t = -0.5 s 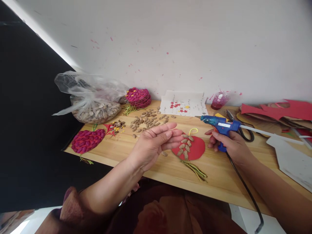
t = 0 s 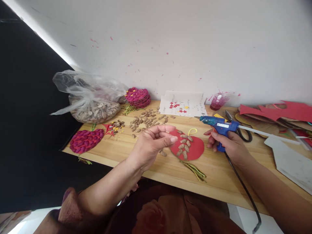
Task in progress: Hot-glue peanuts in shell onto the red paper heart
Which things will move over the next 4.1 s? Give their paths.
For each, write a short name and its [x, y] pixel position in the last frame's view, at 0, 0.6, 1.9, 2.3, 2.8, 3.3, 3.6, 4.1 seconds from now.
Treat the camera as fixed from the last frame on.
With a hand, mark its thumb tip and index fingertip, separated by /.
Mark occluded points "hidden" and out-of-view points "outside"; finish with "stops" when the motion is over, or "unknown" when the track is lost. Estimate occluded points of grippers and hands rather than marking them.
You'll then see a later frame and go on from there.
left hand: [177, 137]/[173, 128] [169, 130]/[173, 123] [171, 136]/[168, 135] [152, 130]/[156, 135] [143, 137]/[149, 137] [141, 142]/[140, 137] [135, 140]/[138, 132] [130, 148]/[131, 139]

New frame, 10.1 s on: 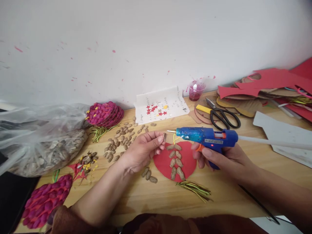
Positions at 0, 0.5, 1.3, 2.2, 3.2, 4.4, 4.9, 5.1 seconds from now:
right hand: [200, 149]/[198, 156] [199, 150]/[201, 163] [200, 151]/[200, 162] [199, 150]/[201, 162] [201, 148]/[202, 161] [199, 155]/[199, 162] [198, 155]/[202, 163] [199, 155]/[203, 164]

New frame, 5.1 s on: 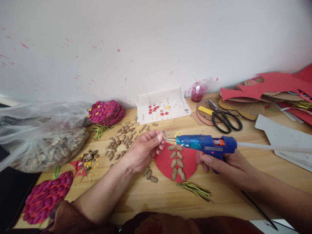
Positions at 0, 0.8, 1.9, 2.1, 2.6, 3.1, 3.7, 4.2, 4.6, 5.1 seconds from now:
blue hot glue gun: [211, 144] [210, 142] [203, 133] stops
peanut in shell: [164, 135] [163, 135] [168, 144] stops
left hand: [165, 135]/[163, 139] [164, 136]/[162, 141] [161, 147]/[166, 146] [160, 146]/[166, 145] [161, 145]/[167, 145] [162, 145]/[167, 145] [159, 142]/[165, 138] [164, 142]/[167, 143] [162, 142]/[167, 143] [161, 143]/[166, 139]
right hand: [201, 156]/[204, 165] [200, 153]/[200, 159] [194, 140]/[189, 144] stops

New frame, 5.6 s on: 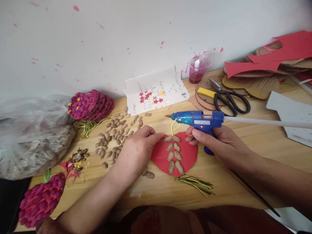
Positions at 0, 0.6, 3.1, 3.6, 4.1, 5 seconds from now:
blue hot glue gun: [201, 120] [201, 120] hidden hidden [203, 124] [209, 117]

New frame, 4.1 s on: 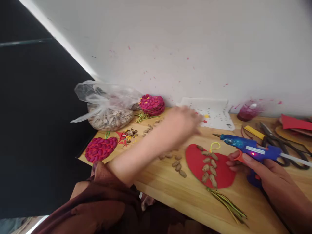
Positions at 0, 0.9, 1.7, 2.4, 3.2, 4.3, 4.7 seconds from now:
blue hot glue gun: [253, 151] [259, 149] [260, 150] [257, 150] [256, 149] [258, 150] [259, 150]
right hand: [239, 154]/[235, 155] [245, 152]/[237, 155] stops

